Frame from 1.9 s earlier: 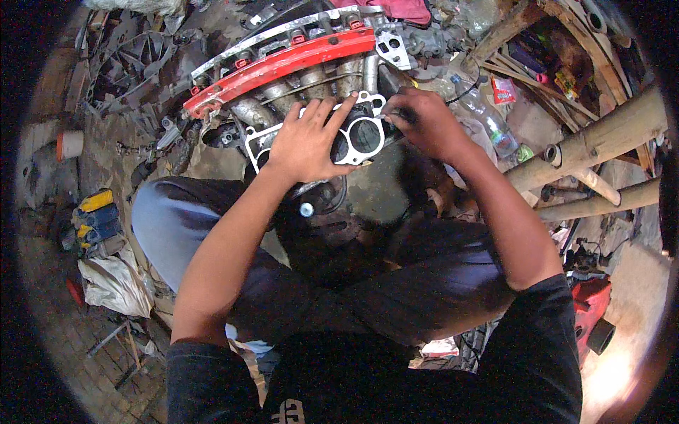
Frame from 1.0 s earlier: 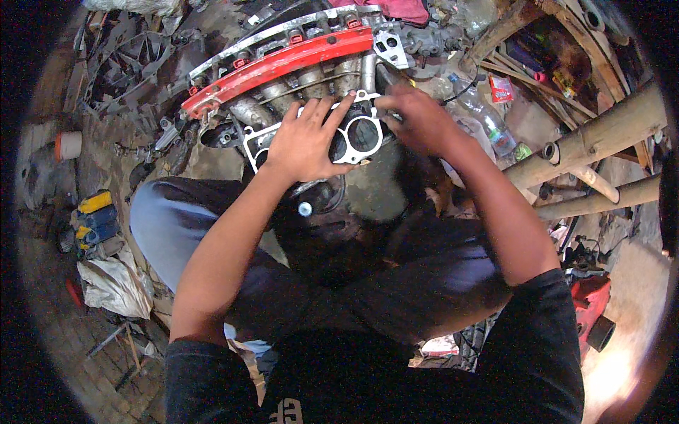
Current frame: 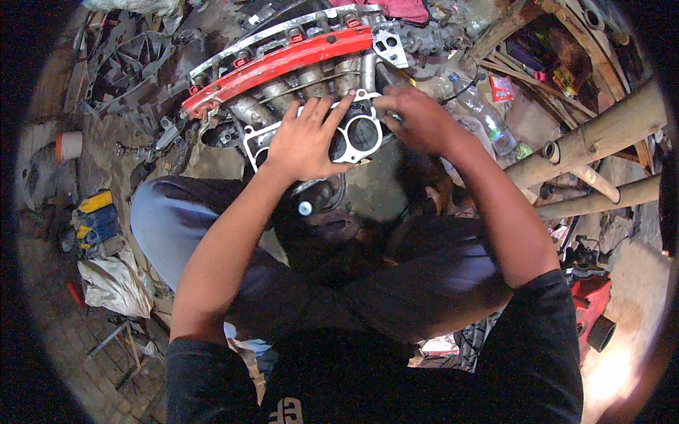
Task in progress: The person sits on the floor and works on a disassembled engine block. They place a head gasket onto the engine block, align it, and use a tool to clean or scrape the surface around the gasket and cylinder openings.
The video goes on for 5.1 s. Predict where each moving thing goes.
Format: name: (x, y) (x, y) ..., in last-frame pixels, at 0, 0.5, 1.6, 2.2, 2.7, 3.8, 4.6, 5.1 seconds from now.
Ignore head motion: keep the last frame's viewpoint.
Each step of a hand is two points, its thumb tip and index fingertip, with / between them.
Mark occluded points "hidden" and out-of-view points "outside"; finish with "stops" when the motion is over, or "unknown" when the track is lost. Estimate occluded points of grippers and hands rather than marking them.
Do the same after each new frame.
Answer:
small dark scraper blade: (380, 111) (377, 109) (371, 112) (369, 112) (372, 110) hidden (379, 110) (374, 94)
right hand: (387, 123)/(373, 106) (385, 122)/(372, 102) (384, 125)/(367, 101) (381, 125)/(364, 103) (383, 126)/(365, 100) (390, 130)/(372, 104) (381, 113)/(382, 105) (375, 103)/(374, 90)

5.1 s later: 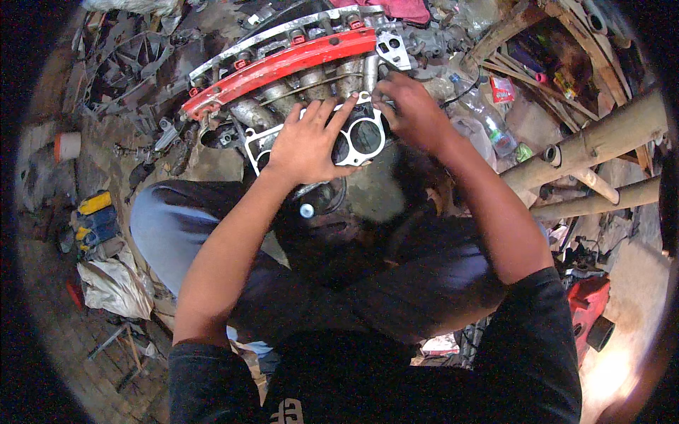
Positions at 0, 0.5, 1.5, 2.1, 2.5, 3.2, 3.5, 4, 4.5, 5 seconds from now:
small dark scraper blade: (378, 96) (379, 97) (381, 97) (382, 97) hidden hidden hidden (387, 74) (398, 70) (405, 60)
right hand: (378, 106)/(378, 93) (378, 107)/(377, 86) (381, 100)/(382, 91) (381, 100)/(384, 92) (380, 104)/(381, 92) (379, 102)/(381, 90) (383, 107)/(384, 94) (385, 77)/(391, 67) (399, 74)/(402, 64) (405, 62)/(411, 57)

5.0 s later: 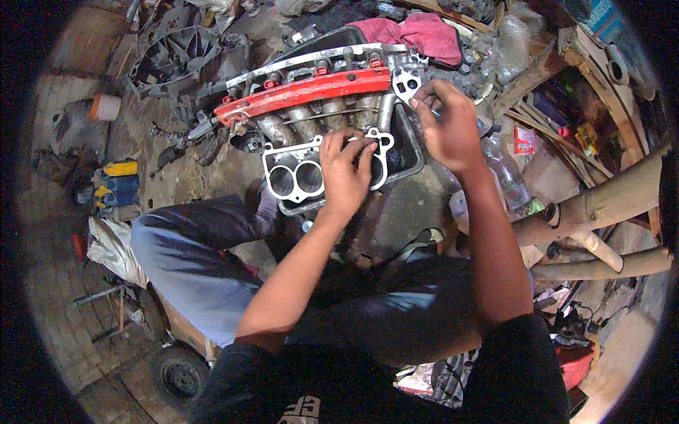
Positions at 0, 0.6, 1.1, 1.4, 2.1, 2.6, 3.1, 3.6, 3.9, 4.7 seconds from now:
small dark scraper blade: (416, 102) (418, 115) (420, 114) (418, 118) (416, 117) (414, 118) (417, 126) hidden hidden hidden
left hand: (372, 146)/(367, 139) (379, 144)/(371, 141) (374, 143)/(369, 141) (368, 143)/(361, 140) (377, 142)/(370, 142) (374, 143)/(368, 141) (360, 142)/(357, 141) (281, 176)/(261, 163) (269, 171)/(268, 166) (267, 162)/(260, 154)
right hand: (416, 104)/(422, 99) (419, 118)/(423, 114) (421, 117)/(428, 113) (420, 121)/(429, 117) (417, 122)/(424, 107) (416, 123)/(421, 113) (417, 131)/(420, 123) (389, 150)/(399, 151) (385, 150)/(387, 143) (397, 176)/(397, 171)

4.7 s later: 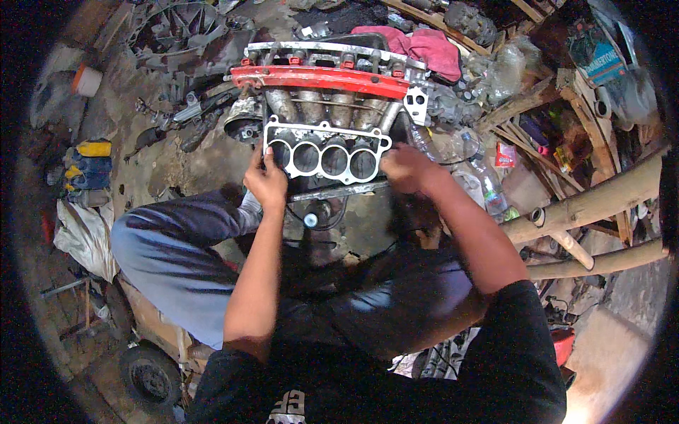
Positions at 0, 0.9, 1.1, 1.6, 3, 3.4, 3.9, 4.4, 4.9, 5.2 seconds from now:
left hand: (267, 149)/(260, 140) (273, 148)/(267, 139) (271, 147)/(264, 141) (271, 150)/(266, 141) (273, 151)/(265, 149) (268, 149)/(262, 148) (267, 164)/(266, 164) (281, 164)/(278, 169) (288, 145)/(276, 144) (280, 153)/(276, 117)
right hand: (393, 176)/(392, 172) (389, 171)/(390, 170) (391, 175)/(394, 176) (402, 178)/(394, 174) (392, 119)/(395, 120) (404, 116)/(403, 120) (403, 126)/(404, 132) (411, 121)/(419, 121) (322, 198)/(328, 189) (313, 200)/(323, 197)

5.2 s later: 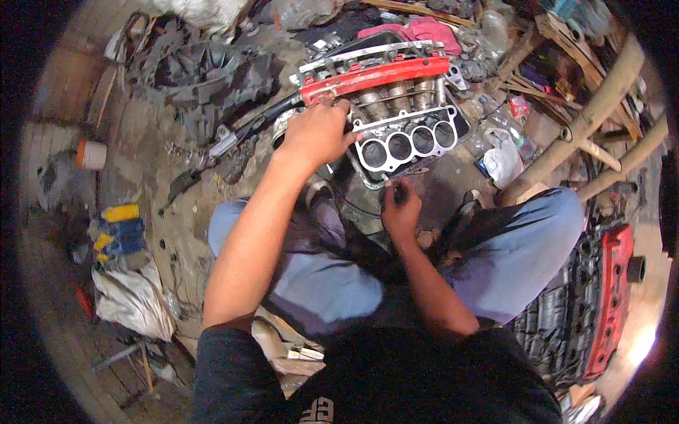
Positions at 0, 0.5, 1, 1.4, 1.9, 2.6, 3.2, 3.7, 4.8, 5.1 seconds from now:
small dark scraper blade: (392, 184) (387, 181) (382, 182) (378, 183) (376, 183) (386, 180) (387, 183) (381, 184) (370, 181) (373, 180)
left hand: (360, 142)/(342, 114) (390, 149)/(382, 121) (391, 131)/(384, 127) (389, 130)/(382, 126) (388, 130)/(382, 126) (388, 131)/(381, 125) (387, 130)/(381, 125) (388, 130)/(381, 125) (388, 128)/(369, 121) (389, 127)/(368, 121)
right hand: (389, 183)/(394, 179) (383, 186)/(388, 183) (379, 186)/(381, 185) (375, 187)/(378, 188) (375, 189)/(375, 187) (374, 186)/(377, 185) (375, 187)/(382, 187) (376, 186)/(381, 188) (364, 184)/(366, 186) (360, 184)/(363, 187)

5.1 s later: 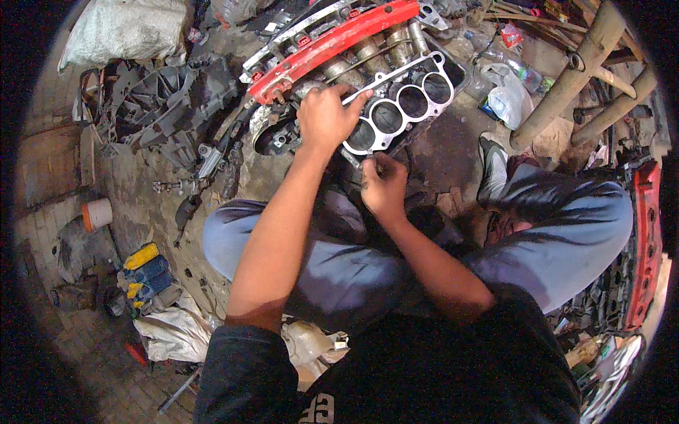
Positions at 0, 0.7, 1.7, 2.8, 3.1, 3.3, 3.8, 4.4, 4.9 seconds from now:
small dark scraper blade: (370, 157) (364, 163) (362, 166) (378, 157) (383, 153) (382, 153) (375, 155) (371, 156) (432, 128)
left hand: (371, 94)/(346, 93) (373, 94)/(350, 95) (373, 94)/(348, 94) (372, 93)/(349, 94) (372, 94)/(346, 91) (372, 94)/(347, 93) (371, 93)/(347, 92) (370, 95)/(349, 90) (368, 140)/(324, 96)
right hand: (357, 165)/(362, 166) (353, 171)/(357, 172) (362, 165)/(356, 170) (369, 161)/(370, 159) (369, 160)/(369, 160) (371, 159)/(371, 160) (368, 159)/(372, 160) (363, 161)/(359, 170) (428, 127)/(431, 113)

